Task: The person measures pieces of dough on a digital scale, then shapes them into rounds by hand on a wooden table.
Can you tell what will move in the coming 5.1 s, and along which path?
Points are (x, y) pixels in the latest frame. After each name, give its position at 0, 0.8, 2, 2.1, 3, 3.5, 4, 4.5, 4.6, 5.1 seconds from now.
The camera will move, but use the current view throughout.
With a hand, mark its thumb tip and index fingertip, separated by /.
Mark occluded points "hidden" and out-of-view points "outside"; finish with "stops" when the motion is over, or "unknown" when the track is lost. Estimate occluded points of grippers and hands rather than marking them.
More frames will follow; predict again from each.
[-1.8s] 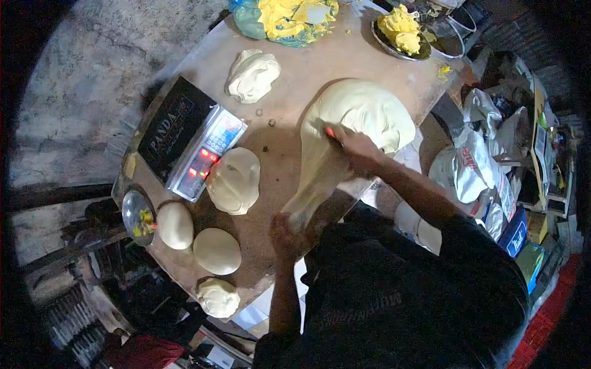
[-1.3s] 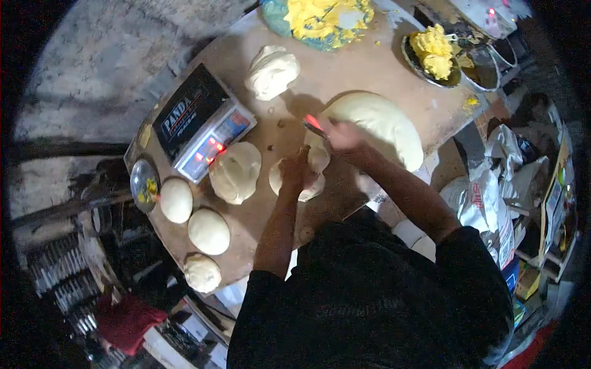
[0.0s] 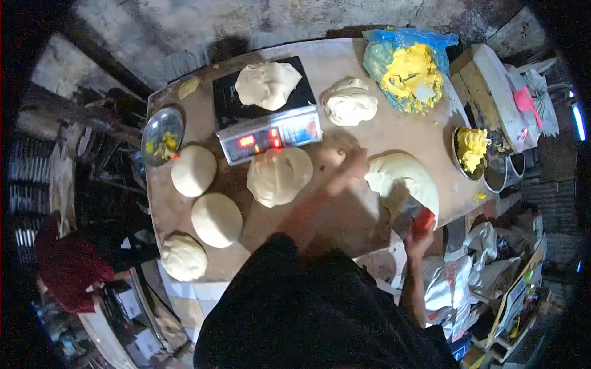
dough scraper with red handle: (414, 220) (367, 201) (359, 219) (357, 215) (358, 216) (359, 217) (359, 217) (385, 233) (410, 244) (380, 249)
large mass of pale dough: (404, 182) (404, 182) (404, 182) (404, 182) (404, 182) (404, 182) (404, 182) (414, 201) (419, 206) (405, 228)
folded portion of pale dough: (268, 85) (268, 85) (262, 79) (258, 78) (363, 102) (423, 137) (423, 142) stops
left hand: (364, 165)/(363, 153) (324, 194)/(323, 189) (265, 86)/(251, 72) (264, 102)/(253, 82) (261, 119)/(254, 99) (432, 148)/(437, 135) (412, 153)/(423, 141) (415, 187)/(411, 171) (400, 211)/(406, 195) (308, 257)/(308, 242)
right hand: (413, 222)/(425, 216) (368, 200)/(375, 189) (353, 217)/(371, 207) (353, 209)/(372, 199) (399, 124)/(393, 99) (448, 146)/(441, 136) (411, 223)/(409, 226) (387, 246)/(395, 239) (409, 252)/(418, 252) (381, 260)/(389, 251)

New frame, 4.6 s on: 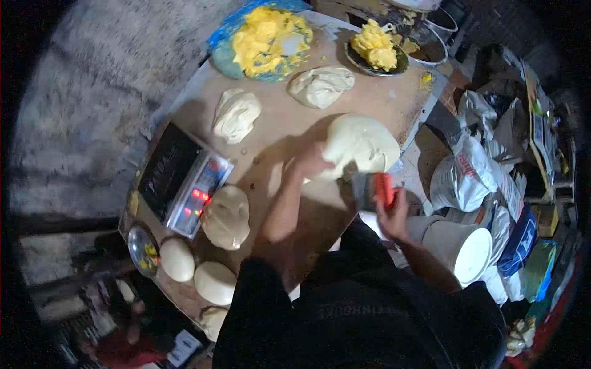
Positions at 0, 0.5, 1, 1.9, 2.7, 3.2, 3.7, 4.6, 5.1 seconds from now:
dough scraper with red handle: (373, 190) (344, 218) (323, 191) (313, 200) (375, 163) (362, 119) (288, 197) (305, 199) (303, 205)
large mass of pale dough: (358, 146) (362, 176) (362, 176) (362, 176) (351, 182) (325, 170) (313, 164) stops
folded portion of pale dough: hidden (303, 227) (299, 227) (168, 209) (163, 172) stops
left hand: (334, 170)/(332, 150) (289, 269)/(282, 256) (337, 227)/(310, 204) (164, 222)/(144, 203) (349, 193)/(328, 177) (303, 204)/(300, 200) (281, 209)/(282, 207) (250, 206)/(244, 202) (295, 217)/(293, 215)
right hand: (378, 199)/(387, 192) (353, 227)/(353, 214) (336, 208)/(333, 189) (322, 204)/(320, 186) (376, 161)/(377, 163) (363, 116)/(360, 113) (291, 204)/(291, 191) (304, 205)/(307, 192) (306, 209)/(309, 194)

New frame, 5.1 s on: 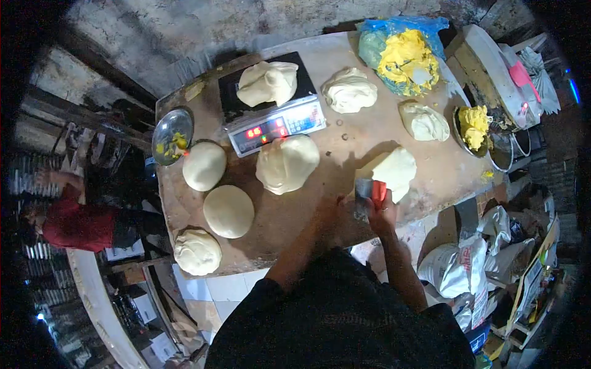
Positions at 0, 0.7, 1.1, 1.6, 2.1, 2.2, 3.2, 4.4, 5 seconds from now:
dough scraper with red handle: (369, 196) (266, 82) (309, 151) (453, 223) (345, 221) (345, 221) (345, 221) (340, 207) (444, 185)
folded portion of pale dough: (268, 83) (256, 77) (266, 83) (266, 83) (266, 83) (266, 83) (464, 178) (450, 177) (450, 177)
left hand: (343, 202)/(341, 199) (238, 92)/(236, 91) (234, 92)/(230, 76) (354, 223)/(353, 215) (226, 111)/(220, 103) (230, 107)/(221, 98) (300, 94)/(283, 75) (287, 227)/(285, 224) (408, 186)/(400, 153)
right hand: (372, 201)/(382, 191) (264, 80)/(276, 71) (307, 149)/(316, 133) (453, 221)/(463, 220) (310, 159)/(313, 145) (280, 125)/(279, 106) (476, 186)/(478, 173) (340, 215)/(360, 202) (439, 191)/(450, 181)

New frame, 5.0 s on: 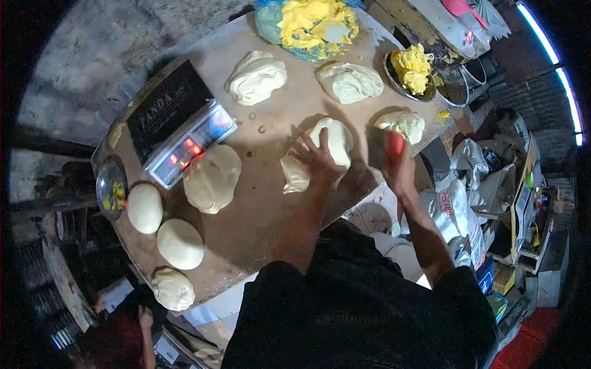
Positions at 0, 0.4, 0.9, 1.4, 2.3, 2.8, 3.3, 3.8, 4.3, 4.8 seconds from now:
dough scraper with red handle: (388, 149) (339, 133) (313, 126) (339, 164) (398, 175) (306, 151) (344, 168) (333, 149) (287, 197) (295, 167)
large mass of pale dough: (320, 152) (317, 150) (289, 190) (163, 103) (165, 107) stops
left hand: (344, 163)/(322, 129) (324, 164)/(307, 132) (288, 195)/(281, 173) (150, 105)/(146, 86) (323, 156)/(317, 150) (290, 191)/(285, 184) (146, 110)/(150, 96) (163, 222)/(156, 219) (237, 301)/(232, 301) (206, 288)/(202, 285)
right hand: (382, 158)/(393, 142) (342, 158)/(347, 132) (317, 139)/(324, 128) (334, 167)/(347, 152) (396, 177)/(410, 164) (310, 163)/(314, 152) (341, 168)/(354, 154) (334, 151)/(341, 137) (291, 194)/(289, 183) (298, 168)/(300, 164)

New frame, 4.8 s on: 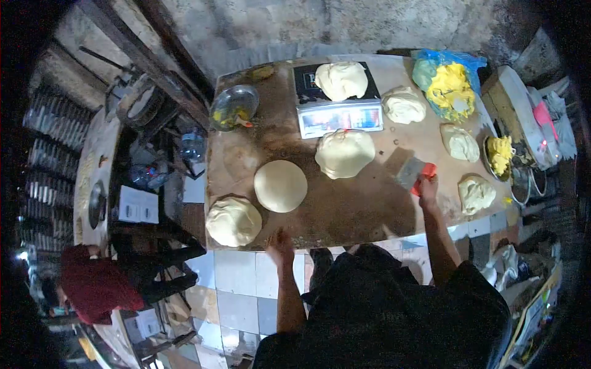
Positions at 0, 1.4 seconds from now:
dough scraper with red handle: (416, 175) (453, 156)
left hand: (285, 233)/(282, 229) (421, 154)/(416, 134)
right hand: (420, 176)/(422, 174) (453, 155)/(464, 154)

